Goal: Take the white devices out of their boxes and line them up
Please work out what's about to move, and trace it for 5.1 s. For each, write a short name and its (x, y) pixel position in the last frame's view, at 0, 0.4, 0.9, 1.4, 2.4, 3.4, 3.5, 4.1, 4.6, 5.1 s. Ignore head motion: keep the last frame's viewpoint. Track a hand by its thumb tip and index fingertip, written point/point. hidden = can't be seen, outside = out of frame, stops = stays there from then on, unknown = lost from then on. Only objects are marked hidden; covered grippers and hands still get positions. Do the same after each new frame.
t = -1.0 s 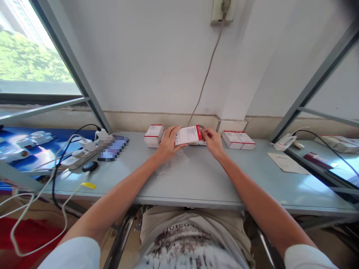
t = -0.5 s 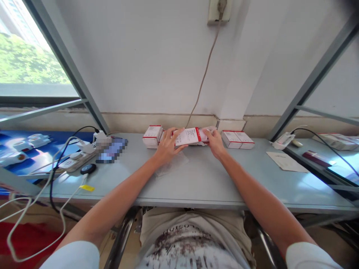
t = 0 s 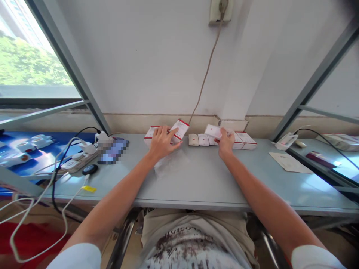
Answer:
white and red box: (179, 130) (169, 131) stops
white device: (214, 132) (212, 131) (210, 132) (210, 133) (185, 141) (190, 142) (188, 143) (187, 141) (187, 141) (201, 133)
clear plastic sleeve: (215, 132) (213, 132) (211, 132) (211, 133) (186, 141) (191, 142) (189, 142) (191, 139) (189, 141) (181, 148)
left hand: (180, 141)/(178, 130) (179, 140)/(170, 132) (170, 131)/(165, 129) (152, 123)/(154, 128) (155, 127)/(153, 127) (192, 153)/(191, 135) (190, 151)/(189, 134) (184, 146)/(189, 134) (181, 147)/(189, 137) (174, 156)/(176, 142)
right hand: (221, 127)/(223, 131) (220, 127)/(222, 131) (218, 128)/(220, 132) (217, 128)/(220, 132) (186, 138)/(191, 136) (195, 133)/(193, 138) (196, 133)/(196, 138) (197, 138)/(194, 136) (194, 144)/(196, 147) (210, 127)/(212, 135)

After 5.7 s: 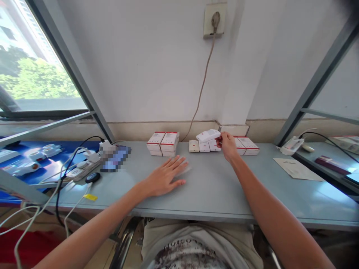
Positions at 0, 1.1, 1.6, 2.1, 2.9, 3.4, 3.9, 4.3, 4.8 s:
white and red box: (240, 145) (240, 145) (240, 145) (240, 145) (230, 135) (215, 128) (204, 133) (193, 140) (187, 142)
white device: (208, 135) (196, 163) (195, 163) stops
left hand: (185, 183)/(190, 164) (192, 162)/(188, 164) (195, 173)/(188, 165) (193, 168)/(187, 166) (194, 168)/(193, 156) (195, 169)/(198, 159) (196, 169)/(196, 158) (192, 154)/(184, 136) (187, 152)/(180, 135)
right hand: (218, 130)/(222, 138) (197, 151)/(203, 152) (199, 147)/(204, 150) (227, 141)/(232, 140) (226, 140)/(235, 130) (213, 132)/(231, 118) (206, 132)/(220, 126) (199, 135)/(202, 135) (210, 128)/(203, 138)

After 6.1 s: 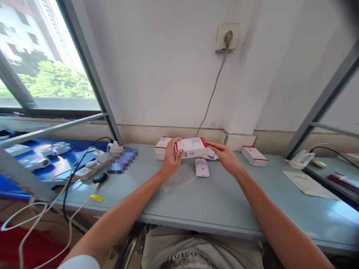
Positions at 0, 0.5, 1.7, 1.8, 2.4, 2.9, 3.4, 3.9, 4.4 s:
white and red box: (191, 147) (194, 150) (161, 130) (162, 132) (165, 137) stops
white device: hidden hidden (222, 142) (222, 143) (221, 143) (220, 144) (220, 144) (198, 152) (193, 152)
clear plastic sleeve: hidden hidden (224, 142) (223, 143) (222, 143) (221, 144) (221, 144) (199, 151) (197, 150)
left hand: (181, 149)/(180, 139) (185, 153)/(183, 141) (165, 134)/(156, 130) (166, 135)/(156, 131) (169, 139)/(160, 135) (169, 137)/(160, 134) (163, 133)/(158, 131) (202, 162)/(195, 144) (196, 161)/(192, 146)
right hand: (207, 146)/(203, 142) (208, 144)/(210, 149) (230, 141)/(229, 142) (230, 141)/(229, 142) (230, 140)/(229, 142) (229, 141)/(228, 142) (229, 140)/(227, 142) (203, 146)/(205, 145) (208, 144)/(208, 149)

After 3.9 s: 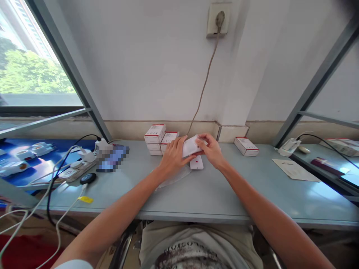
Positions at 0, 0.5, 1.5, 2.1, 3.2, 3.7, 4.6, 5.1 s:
white device: (191, 146) (186, 146) (192, 143) (210, 135) (207, 137) (198, 147) (209, 162) (209, 163)
clear plastic sleeve: (192, 145) (191, 144) (189, 145) (174, 167) (174, 173) (169, 179) hidden hidden
left hand: (196, 156)/(188, 137) (190, 155)/(185, 140) (190, 153)/(189, 137) (172, 174)/(171, 160) (184, 165)/(187, 157) (201, 156)/(197, 141) (198, 170)/(201, 160) (198, 163)/(200, 154)
right hand: (197, 139)/(198, 139) (202, 137)/(201, 142) (200, 139)/(204, 146) (220, 129)/(222, 138) (216, 130)/(219, 139) (204, 134)/(206, 140) (207, 153)/(212, 155) (240, 146)/(250, 142)

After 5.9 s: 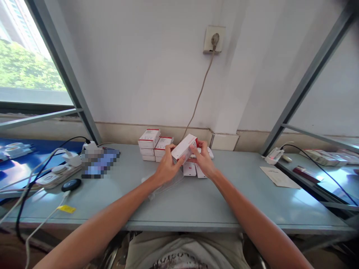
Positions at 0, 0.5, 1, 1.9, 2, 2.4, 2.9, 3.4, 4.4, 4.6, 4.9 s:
white and red box: (185, 147) (181, 150) (182, 150) (184, 150) (184, 150) (189, 149) (172, 135) (164, 137) stops
white device: hidden hidden hidden (202, 146) (202, 145) (204, 145) (211, 141) (210, 142) (184, 153) stops
clear plastic sleeve: hidden hidden hidden (205, 146) (204, 144) (206, 145) (212, 142) (211, 142) (187, 151) stops
left hand: (184, 155)/(177, 148) (172, 143)/(174, 147) (171, 143)/(172, 145) (175, 145)/(175, 144) (174, 144)/(175, 143) (185, 159)/(180, 143) (177, 150)/(168, 138) (170, 145)/(165, 138) (184, 161)/(183, 146) stops
right hand: (191, 145)/(195, 142) (200, 143)/(199, 142) (197, 143)/(199, 152) (207, 137)/(208, 143) (207, 137)/(206, 142) (205, 139)/(206, 143) (220, 138)/(221, 142) (219, 137)/(220, 143) (196, 147)/(196, 147) stops

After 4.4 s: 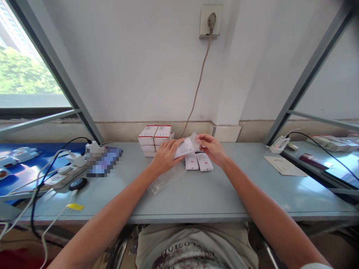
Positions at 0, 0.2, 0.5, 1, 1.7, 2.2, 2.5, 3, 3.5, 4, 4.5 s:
white device: (185, 147) (185, 146) (185, 147) (184, 146) (187, 146) (184, 149) (187, 147) (204, 135) (213, 130) (226, 133) (222, 159)
clear plastic sleeve: (188, 145) (188, 144) (188, 145) (188, 145) (189, 146) (186, 148) (184, 148) (170, 166) (173, 169) (167, 171) (167, 171)
left hand: (186, 156)/(184, 140) (185, 154)/(183, 139) (186, 155)/(184, 140) (184, 154)/(183, 139) (182, 154)/(184, 142) (184, 156)/(187, 141) (185, 155)/(188, 141) (164, 173)/(166, 158) (175, 181)/(179, 166) (177, 181)/(182, 164) (177, 183)/(182, 167)
right hand: (197, 140)/(197, 140) (196, 143)/(194, 141) (198, 142)/(194, 141) (200, 141)/(195, 142) (197, 142)/(197, 146) (193, 147)/(197, 154) (197, 143)/(201, 149) (215, 131)/(219, 137) (224, 125)/(225, 133) (236, 125)/(236, 129) (217, 148)/(222, 150)

